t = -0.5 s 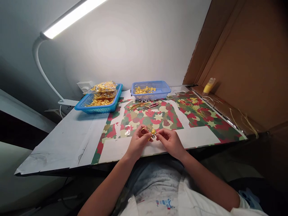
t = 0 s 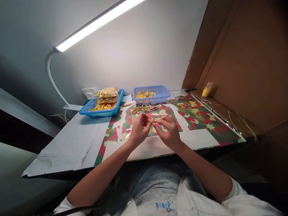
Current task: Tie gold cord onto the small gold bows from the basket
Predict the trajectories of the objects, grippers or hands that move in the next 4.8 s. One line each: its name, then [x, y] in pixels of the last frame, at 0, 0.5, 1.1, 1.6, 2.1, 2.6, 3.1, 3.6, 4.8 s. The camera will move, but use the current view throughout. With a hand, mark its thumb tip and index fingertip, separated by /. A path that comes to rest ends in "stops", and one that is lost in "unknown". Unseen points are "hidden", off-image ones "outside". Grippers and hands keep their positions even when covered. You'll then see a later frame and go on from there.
small gold bow with cord: [151, 121] [151, 115] [151, 117] [152, 119] [152, 120] [152, 119] [151, 119] [152, 115] [151, 116]
left hand: [153, 123]/[148, 122] [152, 117]/[148, 116] [152, 118]/[147, 116] [152, 120]/[152, 121] [152, 123]/[153, 124] [151, 121]/[152, 120] [151, 121]/[152, 119] [151, 118]/[148, 115] [150, 119]/[150, 117]
right hand: [155, 125]/[152, 123] [152, 115]/[150, 116] [163, 105]/[162, 107] [163, 106]/[162, 107] [158, 110]/[158, 111] [158, 110]/[157, 110] [155, 117]/[152, 116] [153, 117]/[153, 118] [155, 118]/[153, 120]

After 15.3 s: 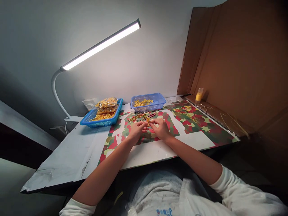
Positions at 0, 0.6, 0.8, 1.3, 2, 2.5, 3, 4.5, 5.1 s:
small gold bow with cord: [148, 121] [148, 122] [148, 123] [147, 123] [151, 133] [151, 135] [152, 135] [150, 132] [148, 131]
left hand: [150, 123]/[148, 125] [149, 124]/[148, 126] [149, 124]/[147, 127] [147, 126]/[146, 128] [150, 134]/[147, 136] [149, 135]/[147, 137] [152, 134]/[149, 135] [154, 131]/[148, 134] [148, 125]/[145, 121]

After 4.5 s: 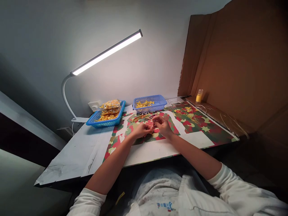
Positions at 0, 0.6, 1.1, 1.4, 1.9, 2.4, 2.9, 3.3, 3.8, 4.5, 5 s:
left hand: [155, 131]/[149, 133] [150, 125]/[146, 122] [149, 132]/[147, 132] [149, 126]/[148, 126] [145, 128]/[147, 124] [148, 121]/[146, 128] [150, 123]/[148, 125] [150, 123]/[148, 125] [152, 126]/[151, 125] [153, 127]/[152, 124] [152, 125]/[151, 128]

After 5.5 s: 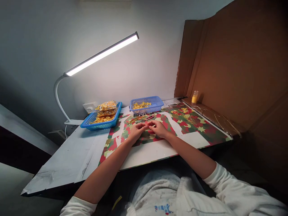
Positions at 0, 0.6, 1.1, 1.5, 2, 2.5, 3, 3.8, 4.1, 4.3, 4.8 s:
left hand: [149, 126]/[148, 127] [150, 131]/[148, 130] [149, 129]/[145, 128] [147, 128]/[146, 128] [146, 128]/[146, 127] [145, 128]/[147, 127] [146, 127]/[143, 127] [147, 128]/[147, 128] [148, 128]/[148, 129] [146, 125]/[147, 127] [143, 120]/[144, 117]
right hand: [148, 127]/[147, 126] [148, 128]/[150, 129] [149, 127]/[150, 128] [147, 127]/[149, 128] [147, 126]/[149, 125] [147, 127]/[146, 127] [146, 126]/[146, 129] [148, 126]/[147, 128] [148, 126]/[148, 128] [149, 125]/[149, 127] [150, 120]/[150, 118]

